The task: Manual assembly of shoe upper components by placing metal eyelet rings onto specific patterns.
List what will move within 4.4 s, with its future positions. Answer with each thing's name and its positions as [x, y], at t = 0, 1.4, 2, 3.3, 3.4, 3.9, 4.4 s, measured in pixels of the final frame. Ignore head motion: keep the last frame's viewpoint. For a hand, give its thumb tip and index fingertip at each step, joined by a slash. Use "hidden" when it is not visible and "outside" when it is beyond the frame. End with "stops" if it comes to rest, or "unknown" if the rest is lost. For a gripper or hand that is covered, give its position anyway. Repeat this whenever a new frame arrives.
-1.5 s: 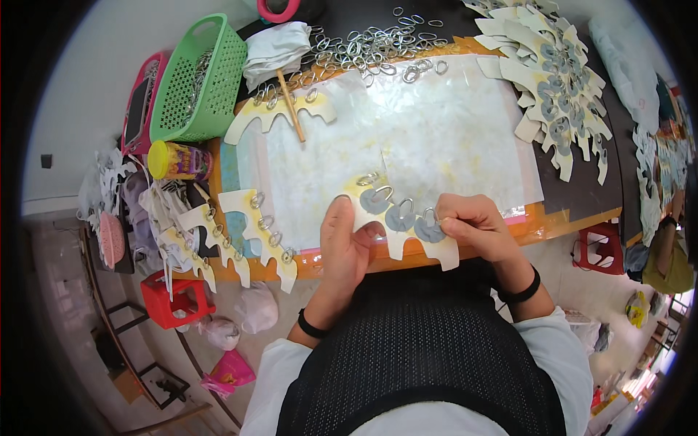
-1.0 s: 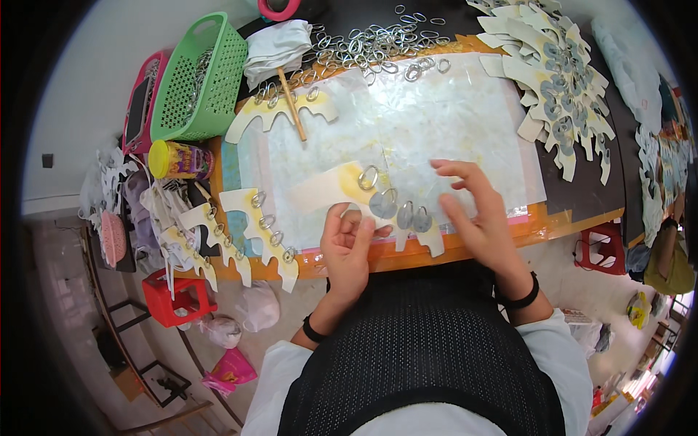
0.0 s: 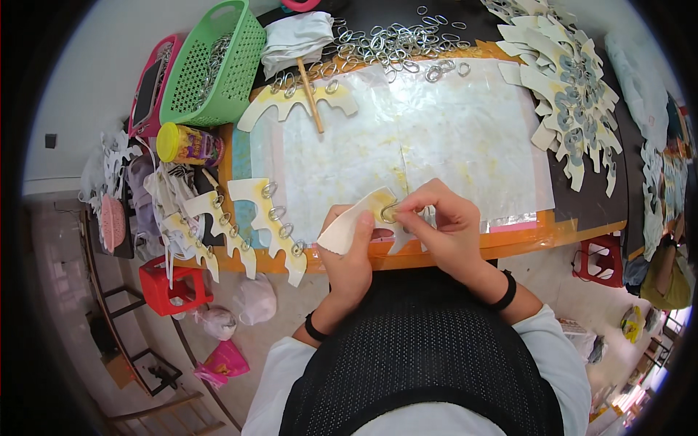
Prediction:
cream scalloped shoe upper piece with metal rings: [386, 216] [399, 232] [432, 218] [441, 224] stops
left hand: [370, 213]/[368, 210] [355, 261]/[361, 201] [416, 241]/[408, 209] [417, 239]/[424, 232] [415, 240]/[422, 232] [411, 241]/[428, 229] [411, 248]/[425, 233]
right hand: [404, 212]/[407, 206] [423, 225]/[423, 218] [436, 228]/[429, 219] [453, 237]/[439, 219] [452, 237]/[437, 222] [462, 242]/[448, 226] [453, 241]/[443, 224]

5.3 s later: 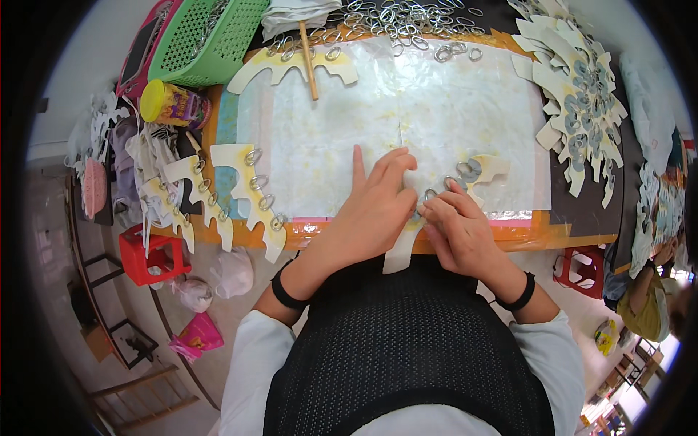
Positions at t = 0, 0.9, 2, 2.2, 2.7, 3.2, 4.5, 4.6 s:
cream scalloped shoe upper piece with metal rings: [430, 207] [429, 206] [430, 205] [428, 206] [425, 235] [416, 234] [406, 239] [406, 239]
left hand: [406, 208]/[410, 204] [393, 219]/[395, 213] [392, 238]/[404, 222] [391, 234]/[403, 220] [415, 233]/[406, 228] [411, 228]/[416, 227] [394, 217]/[404, 219] [394, 217]/[404, 218]
right hand: [433, 225]/[428, 203] [430, 230]/[419, 212] [433, 231]/[434, 220] [428, 214]/[430, 199] [425, 236]/[431, 222] [426, 236]/[426, 231] [417, 228]/[419, 225] [419, 227]/[421, 225]

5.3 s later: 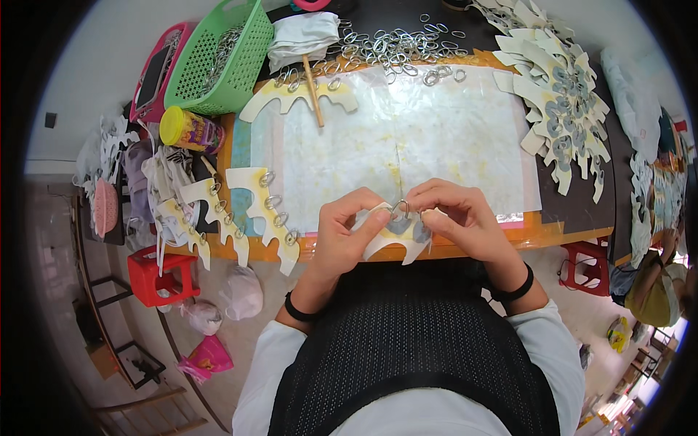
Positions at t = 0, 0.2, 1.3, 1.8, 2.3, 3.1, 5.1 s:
cream scalloped shoe upper piece with metal rings: [405, 233] [401, 232] [414, 227] [502, 127] [503, 143] stops
cream scalloped shoe upper piece with metal rings: [293, 95] [293, 95] [293, 95] [293, 95] [293, 95] [350, 172] [381, 190]
left hand: [388, 212]/[392, 212] [382, 207]/[390, 210] [374, 212]/[404, 194] [295, 235]/[285, 229] [305, 242]/[291, 234] [397, 188]/[397, 184] [394, 259]/[400, 227]
right hand: [421, 222]/[418, 215] [418, 222]/[413, 216] [446, 221]/[445, 157] [514, 148]/[518, 119] [441, 133]/[441, 105] [425, 228]/[412, 200] [436, 206]/[436, 200]

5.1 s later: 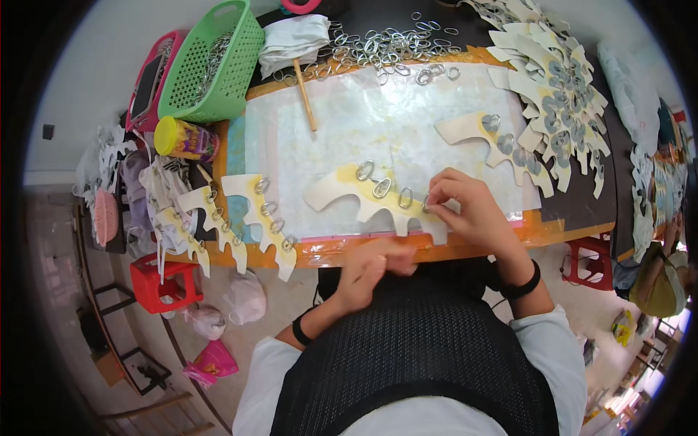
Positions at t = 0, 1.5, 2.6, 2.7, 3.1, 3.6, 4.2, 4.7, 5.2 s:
left hand: [393, 262]/[398, 229] [421, 220]/[429, 214] [409, 214]/[422, 200] [413, 216]/[428, 209] [403, 220]/[407, 213] [403, 220]/[403, 207] [409, 225]/[415, 211] [410, 220]/[415, 208] [411, 229]/[419, 218]
right hand: [434, 206]/[434, 201] [454, 218]/[443, 201] [443, 236]/[438, 211] [442, 234]/[438, 209] [441, 235]/[429, 212] [431, 231]/[420, 203] [432, 234]/[435, 215] [430, 225]/[430, 207] [440, 232]/[434, 218]

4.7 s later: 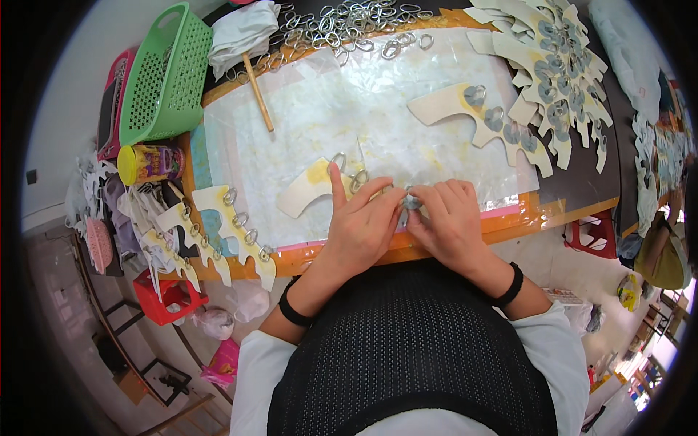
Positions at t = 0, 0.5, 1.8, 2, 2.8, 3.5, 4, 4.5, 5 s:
cream scalloped shoe upper piece with metal rings: [351, 187] [351, 184] [360, 202] [363, 206] [368, 203] [375, 196] [365, 201] [362, 197] [359, 195]
left hand: [397, 205]/[401, 192] [400, 213]/[407, 201] [390, 202]/[398, 210] [383, 201]/[393, 207] [403, 221]/[400, 203] [373, 201]/[378, 171] [391, 210]/[383, 178] [389, 208]/[380, 178] [387, 206]/[375, 177]
right hand: [420, 208]/[417, 189] [431, 214]/[423, 200] [419, 216]/[421, 173] [414, 211]/[413, 198] [425, 200]/[411, 207] [416, 195]/[413, 175] [419, 201]/[411, 187] stops

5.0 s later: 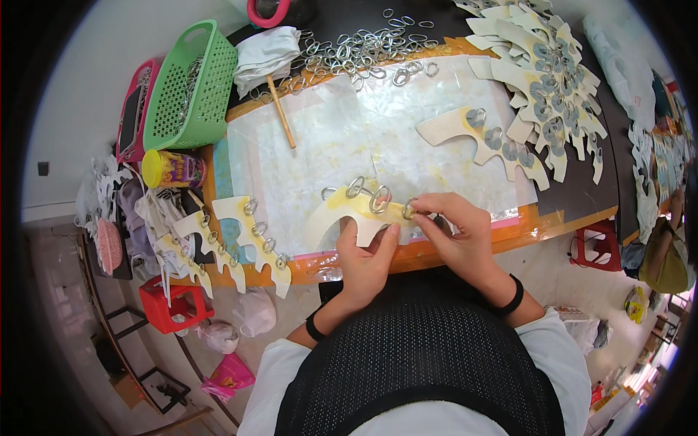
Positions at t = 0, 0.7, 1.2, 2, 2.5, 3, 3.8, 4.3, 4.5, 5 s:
cream scalloped shoe upper piece with metal rings: [371, 213] [366, 214] [368, 214] [377, 229] [398, 229] stops
left hand: [397, 224]/[386, 196] [393, 226]/[381, 199] [395, 228]/[383, 197] [389, 255]/[391, 223] [396, 309]/[370, 306] [422, 222]/[427, 203] [425, 229]/[431, 221] [421, 231]/[427, 222] [427, 229]/[429, 224] [424, 227]/[424, 228]
right hand: [421, 215]/[418, 200] [418, 208]/[418, 196] [419, 207]/[416, 194] [422, 217]/[422, 208] [446, 218]/[440, 208] [445, 229]/[437, 217] [456, 233]/[447, 217] stops

